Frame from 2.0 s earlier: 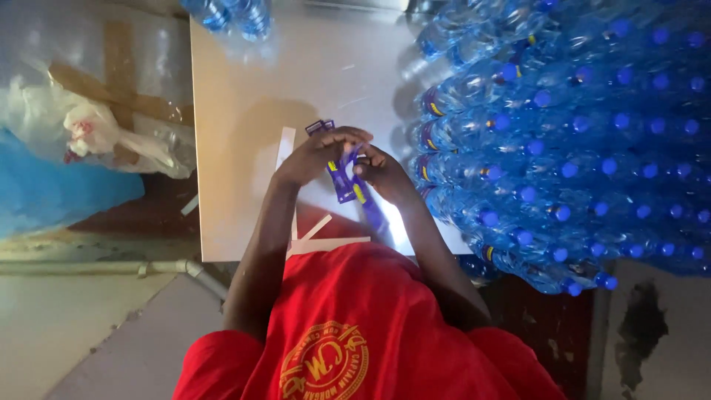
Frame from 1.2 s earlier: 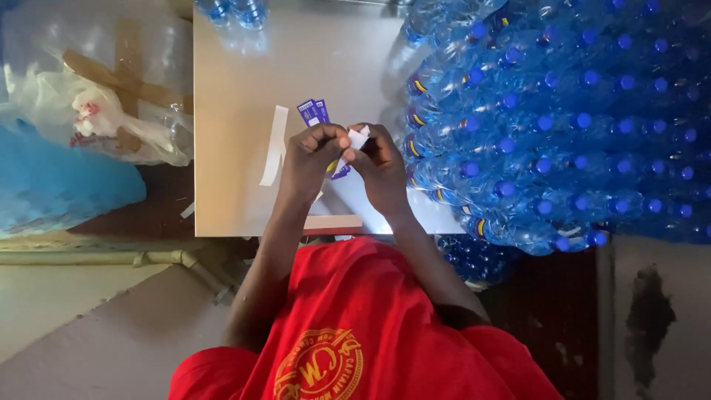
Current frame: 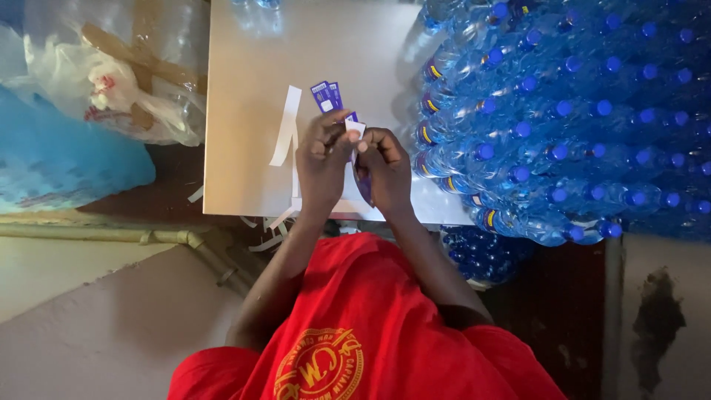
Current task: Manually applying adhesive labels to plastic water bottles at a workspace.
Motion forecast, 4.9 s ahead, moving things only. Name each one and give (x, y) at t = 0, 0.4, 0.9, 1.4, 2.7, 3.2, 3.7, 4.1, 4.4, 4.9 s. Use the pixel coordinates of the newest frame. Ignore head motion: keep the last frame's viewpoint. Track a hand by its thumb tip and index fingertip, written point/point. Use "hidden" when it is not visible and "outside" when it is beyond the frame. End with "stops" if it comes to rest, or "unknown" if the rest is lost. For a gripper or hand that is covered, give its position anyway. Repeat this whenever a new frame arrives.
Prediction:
purple adhesive label: (358, 161) (368, 170) (444, 152) (428, 163) (209, 39) (380, 57) (369, 92) (335, 50) (321, 72) (329, 88)
clear water bottle with blue cap: outside outside outside outside outside outside (299, 18) (324, 44) (321, 25) (321, 25)
thin white backing strip: hidden hidden hidden hidden (404, 201) (398, 173) (398, 173) hidden hidden hidden
left hand: (353, 132)/(346, 118) (362, 138)/(355, 134) (357, 176)/(348, 165) (330, 145)/(325, 155) (172, 63)/(172, 65) (331, 79)/(299, 45) unknown
right hand: (362, 142)/(360, 147) (370, 144)/(368, 149) (458, 158)/(458, 160) (466, 168)/(465, 167) (385, 225)/(388, 223) (401, 99)/(407, 93) (396, 83)/(399, 84) (370, 47)/(379, 51) (353, 71)/(362, 69) (365, 89)/(377, 85)

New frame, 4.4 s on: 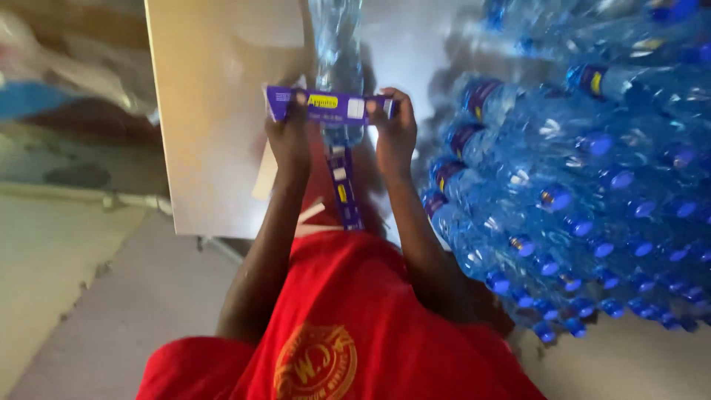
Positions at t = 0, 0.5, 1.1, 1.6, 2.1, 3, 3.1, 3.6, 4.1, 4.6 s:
purple adhesive label: (328, 106) (337, 121) (333, 112) (311, 111) (304, 108) (383, 177) hidden hidden hidden hidden
purple adhesive label: (343, 192) (343, 192) (343, 192) (343, 192) (343, 192) (343, 192) (343, 192) (338, 171) (351, 168) (379, 196)
clear water bottle with blue cap: (337, 50) (337, 50) (334, 52) (313, 53) (318, 53) (418, 115) (426, 146) (478, 153) (473, 152) (473, 152)
left hand: (307, 100)/(299, 91) (312, 107)/(311, 106) (310, 98)/(311, 98) (291, 98)/(300, 103) (285, 98)/(288, 101) (387, 195)/(394, 122) (398, 177)/(399, 106) (449, 158)/(464, 97) (322, 124)/(327, 112) (360, 173)/(359, 167)
right hand: (372, 105)/(384, 96) (382, 112)/(398, 103) (364, 95)/(380, 84) (346, 86)/(345, 81) (350, 71)/(362, 57) (388, 137)/(430, 95) (389, 154)/(440, 120) (351, 174)/(360, 161) (373, 146)/(366, 146) (421, 218)/(407, 170)

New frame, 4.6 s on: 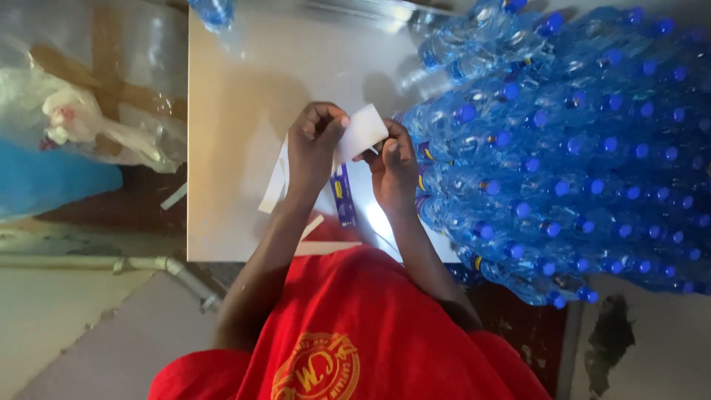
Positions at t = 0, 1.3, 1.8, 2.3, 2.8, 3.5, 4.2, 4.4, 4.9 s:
purple adhesive label: (360, 136) (382, 225) (381, 224) (290, 189) (332, 210) (472, 168) (341, 104) (354, 95) (269, 133)
clear water bottle with blue cap: (213, 12) (213, 12) hidden hidden hidden hidden (222, 7) (246, 64) (275, 99)
left hand: (343, 119)/(342, 118) (398, 224)/(398, 226) (378, 234)/(377, 235) (245, 199)/(239, 199) (319, 214)/(314, 207) (237, 261)/(233, 266) outside (254, 49)/(229, 47) (271, 129)/(259, 118)
right hand: (393, 141)/(378, 119) (397, 228)/(410, 206) (406, 237)/(417, 213) (378, 243)/(387, 231) (350, 234)/(350, 203) (543, 177)/(549, 173) (373, 144)/(375, 142) (377, 126)/(387, 109) (318, 124)/(317, 115)

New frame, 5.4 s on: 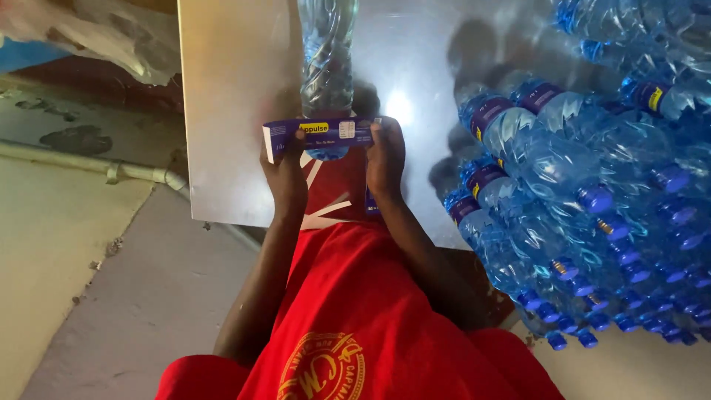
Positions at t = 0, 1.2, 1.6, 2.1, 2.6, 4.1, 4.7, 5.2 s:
purple adhesive label: (320, 133) (299, 118) (285, 116) (295, 116) (350, 197) hidden hidden hidden
purple adhesive label: (372, 202) (372, 202) (372, 202) (372, 202) (372, 202) (391, 201) (407, 354) outside
clear water bottle with blue cap: (328, 61) (312, 61) (294, 59) (316, 70) (399, 143) (525, 204) stops
left hand: (301, 131)/(292, 119) (281, 112)/(281, 106) (269, 113)/(269, 99) (281, 111)/(285, 112) (363, 205)/(309, 160) (291, 172)/(275, 154) (393, 272)/(387, 255) (354, 326)/(356, 319)
right hand: (374, 118)/(377, 115) (340, 109)/(337, 105) (319, 96)/(320, 90) (310, 52)/(319, 31) (408, 130)/(376, 86) (386, 152)/(393, 151) (413, 272)/(415, 256) (370, 354)/(375, 323)

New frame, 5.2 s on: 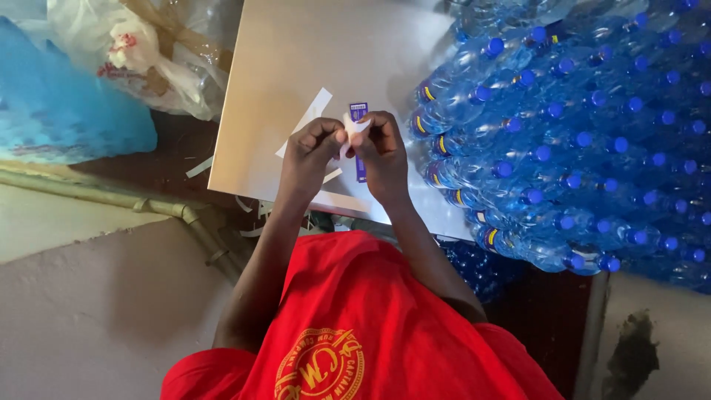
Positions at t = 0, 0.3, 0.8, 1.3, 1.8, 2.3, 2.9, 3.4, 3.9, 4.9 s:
purple adhesive label: (353, 133) (330, 163) (349, 152) (437, 118) (366, 170) (227, 117) (385, 73) (403, 108) (358, 89) (347, 111)
clear water bottle with blue cap: hidden hidden hidden hidden (497, 7) (497, 7) (497, 7) (505, 3) (359, 34) (351, 31)
left hand: (341, 132)/(343, 137) (316, 136)/(322, 142) (358, 161)/(344, 138) (286, 195)/(279, 195) (362, 159)/(361, 153) (147, 106)/(142, 111) (391, 127)/(377, 94) (488, 42)/outside (370, 45)/(345, 46) (333, 66)/(332, 71)
right hand: (354, 137)/(358, 127) (358, 145)/(353, 148) (347, 151)/(349, 152) (470, 124)/(467, 130) (371, 161)/(364, 160) (345, 189)/(342, 189) (402, 121)/(415, 122) (457, 117)/(454, 108) (394, 55)/(399, 67) (386, 87)/(386, 93)

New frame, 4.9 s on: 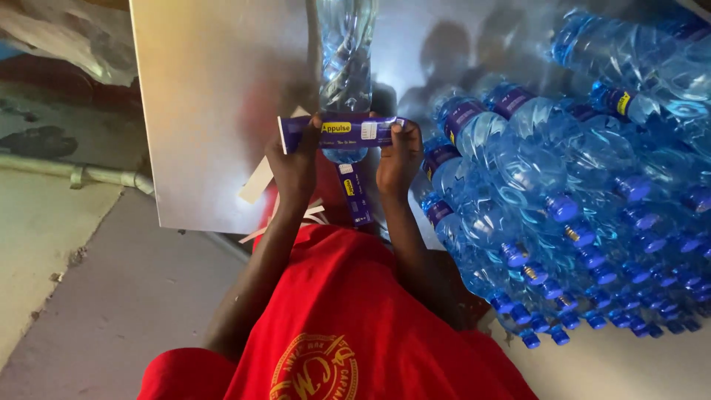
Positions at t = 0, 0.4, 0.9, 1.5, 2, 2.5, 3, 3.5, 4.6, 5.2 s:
purple adhesive label: (339, 131) (340, 129) (333, 126) (307, 126) (308, 127) (341, 182) hidden hidden hidden hidden
purple adhesive label: (352, 189) (352, 189) (352, 189) (352, 189) (352, 189) (352, 189) (352, 189) (356, 187) (425, 247) outside
clear water bottle with blue cap: (347, 61) (347, 61) (344, 70) (314, 76) (320, 67) (396, 116) (493, 145) (550, 94) (554, 114) (554, 114)
left hand: (320, 116)/(319, 127) (327, 111)/(324, 124) (313, 110)/(316, 116) (288, 110)/(296, 119) (285, 111)/(268, 127) (365, 191)/(318, 126) (433, 147)/(451, 66) (493, 110)/(543, 46) (411, 233)/(405, 213) (440, 365)/(446, 343)
right hand: (395, 123)/(395, 129) (398, 120)/(400, 125) (374, 115)/(376, 120) (326, 141)/(333, 91) (317, 57)/(318, 35) (403, 125)/(388, 82) (424, 153)/(514, 108) (348, 169)/(382, 143) (443, 238)/(439, 213) (445, 360)/(433, 344)

